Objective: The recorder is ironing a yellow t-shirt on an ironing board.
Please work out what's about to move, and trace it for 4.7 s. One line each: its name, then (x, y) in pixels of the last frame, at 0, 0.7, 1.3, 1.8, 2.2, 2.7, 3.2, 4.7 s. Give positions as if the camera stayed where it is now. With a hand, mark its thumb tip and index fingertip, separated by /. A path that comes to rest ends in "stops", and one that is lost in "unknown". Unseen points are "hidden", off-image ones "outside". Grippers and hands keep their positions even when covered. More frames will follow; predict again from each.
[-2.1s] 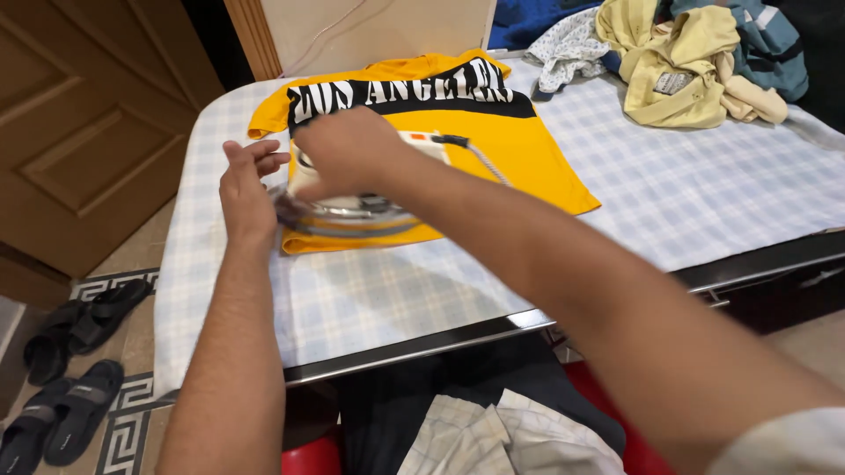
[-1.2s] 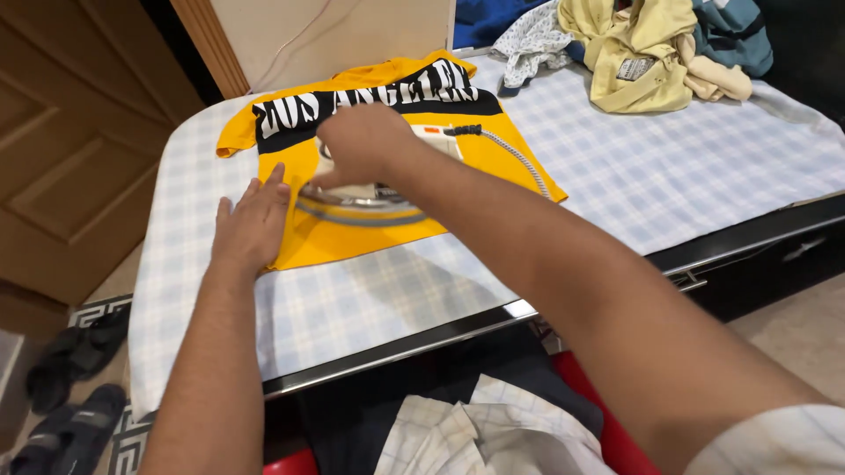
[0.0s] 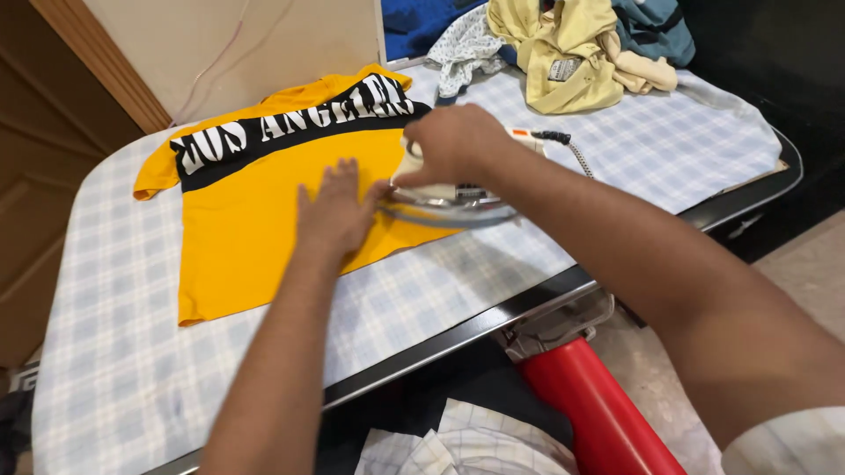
cream electric iron: (462, 181) (441, 195) (396, 154) (335, 200) (303, 174) (248, 190) (231, 240) (472, 194)
left hand: (383, 184)/(349, 158) (352, 191)/(328, 175) (303, 200)/(300, 174) (241, 204)/(235, 198) (209, 218)/(209, 213) (143, 195)/(154, 191) (106, 212)/(117, 206) (391, 253)/(388, 212)
right hand: (404, 190)/(422, 149) (382, 207)/(400, 163) (336, 154)/(362, 121) (266, 215)/(292, 175) (236, 183)/(262, 153) (171, 201)/(205, 163) (156, 273)/(176, 226) (433, 213)/(430, 165)

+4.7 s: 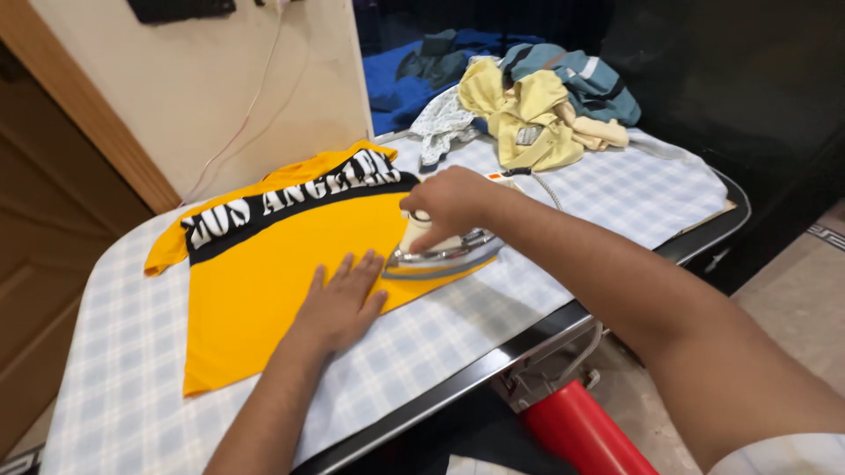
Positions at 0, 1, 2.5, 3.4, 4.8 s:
cream electric iron: (453, 235) (417, 184) (256, 239) (240, 283) (417, 254)
left hand: (382, 296)/(377, 258) (362, 237)/(359, 234) (257, 291)/(250, 291) (58, 260)/(107, 291) (343, 252)/(330, 231)
right hand: (418, 255)/(412, 212) (378, 191)/(389, 164) (199, 260)/(216, 222) (179, 314)/(193, 271) (398, 280)/(374, 242)

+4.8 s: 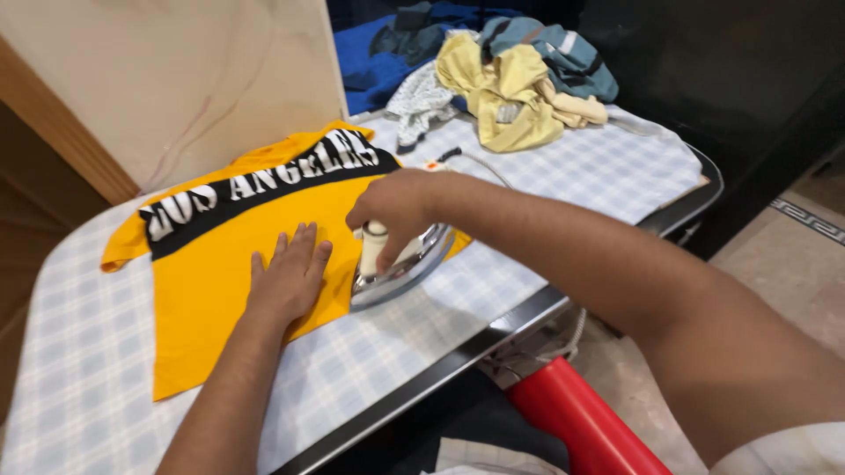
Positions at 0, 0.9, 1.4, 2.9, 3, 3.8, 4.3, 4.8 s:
cream electric iron: (403, 244) (374, 164) (464, 182) (565, 173) stops
yellow Los Angeles t-shirt: (277, 237) (277, 237) (277, 237) (277, 237) (277, 237) (294, 251) (299, 247) (287, 238)
left hand: (326, 247)/(311, 226) (356, 267)/(354, 260) (391, 249)/(387, 243) (319, 239)/(317, 230) (267, 255)/(267, 247) (182, 252)/(179, 240) (146, 242)/(143, 229) (113, 254)/(93, 238)
right hand: (386, 272)/(357, 235) (351, 185)/(339, 151) (427, 199)/(423, 160) (389, 202)/(386, 197) (396, 196)/(391, 188) (376, 161)/(366, 151) (383, 156)/(372, 152) (398, 153)/(385, 148)

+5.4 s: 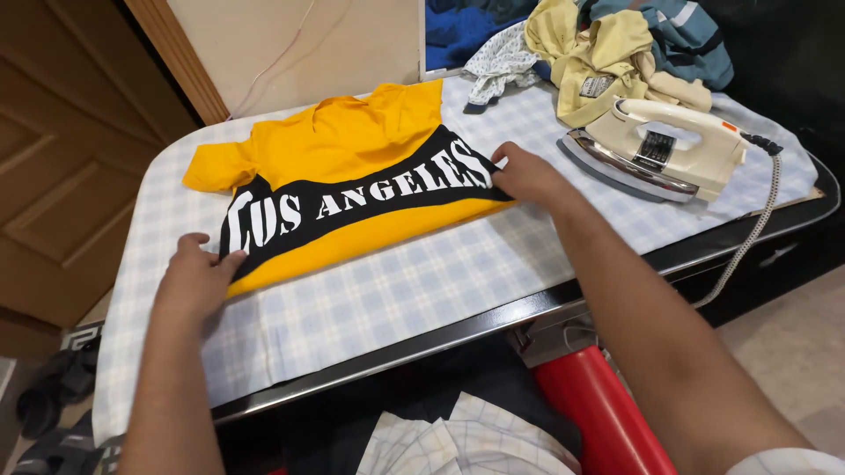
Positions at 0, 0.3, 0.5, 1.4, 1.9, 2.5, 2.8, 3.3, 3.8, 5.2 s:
yellow Los Angeles t-shirt: (354, 187) (354, 189) (351, 188) (358, 232) (358, 232) (356, 248) (366, 232) (364, 233) (360, 229) (340, 230)
left hand: (239, 253)/(202, 239) (253, 258)/(217, 242) (233, 257)/(191, 222) (381, 279)/(358, 233) (407, 242)/(395, 208) (389, 148)/(378, 148) (359, 111)/(352, 111) (374, 116)/(371, 97) (387, 126)/(381, 108) (462, 106)/(462, 90)
right hand: (496, 176)/(497, 162) (480, 190)/(491, 183) (491, 177)/(498, 162) (446, 259)/(439, 214) (439, 229)/(432, 199) (413, 148)/(420, 131) (449, 93)/(454, 86) (494, 99)/(492, 96) (503, 113)/(510, 88) (472, 137)/(472, 115)

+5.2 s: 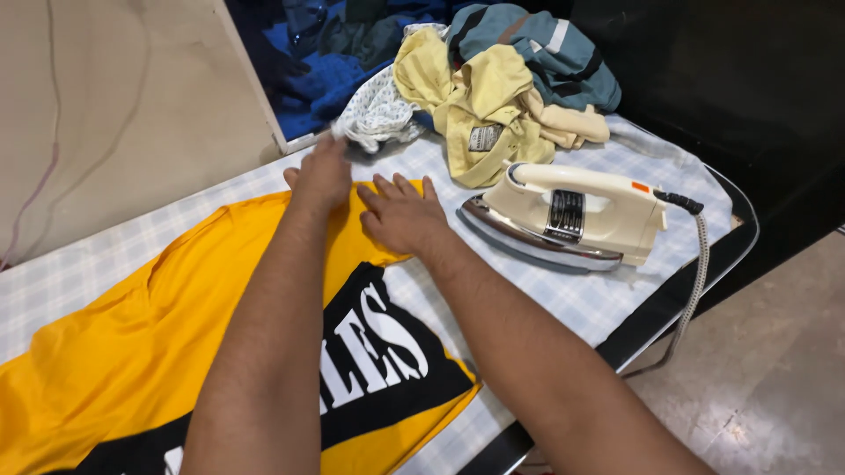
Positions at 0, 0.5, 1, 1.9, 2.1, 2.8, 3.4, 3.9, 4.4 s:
yellow Los Angeles t-shirt: (251, 336) (251, 336) (251, 336) (251, 336) (251, 336) (291, 350) (294, 352) (293, 354) (292, 340)
left hand: (351, 170)/(348, 150) (315, 221)/(310, 217) (396, 352)/(376, 350) (380, 443)/(384, 411) (314, 418)/(294, 405) (138, 307)/(145, 275) (111, 291)/(101, 269) outside outside
right hand: (365, 217)/(361, 185) (338, 218)/(338, 184) (327, 288)/(319, 280) (309, 341)/(301, 288) (303, 343)/(291, 291) (212, 302)/(198, 273) (168, 349)/(180, 293) (162, 361)/(174, 301) (60, 397)/(72, 343)

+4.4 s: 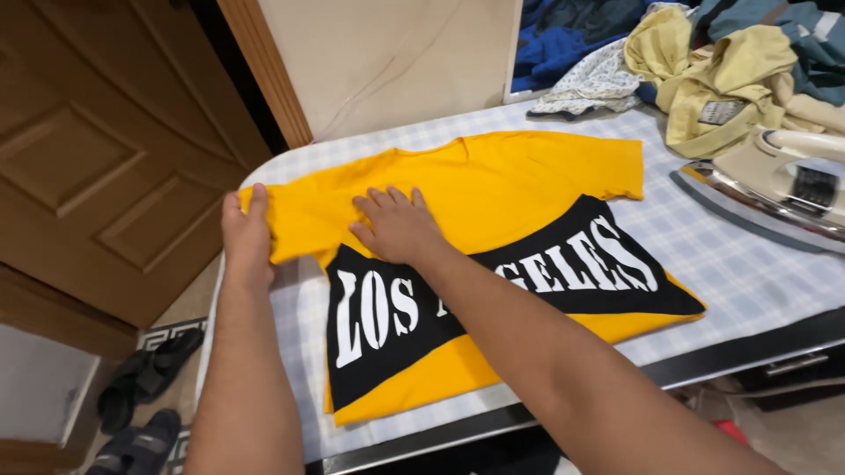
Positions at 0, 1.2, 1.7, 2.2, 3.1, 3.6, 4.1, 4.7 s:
yellow Los Angeles t-shirt: (469, 257) (473, 256) (467, 256) (473, 255) (483, 246) (465, 260) (461, 260) (455, 266)
left hand: (255, 187)/(256, 187) (269, 252)/(246, 229) (302, 221)/(274, 197) (319, 232)/(295, 209) (350, 223)/(328, 201) (428, 199)/(415, 173) (426, 200)/(406, 173) (465, 222)/(439, 202)
right hand: (355, 227)/(359, 197) (343, 244)/(351, 202) (373, 166)/(369, 160) (385, 143)/(376, 145) (354, 210)/(347, 183) (512, 141)/(501, 129) (525, 137)/(532, 127) (480, 221)/(479, 187)

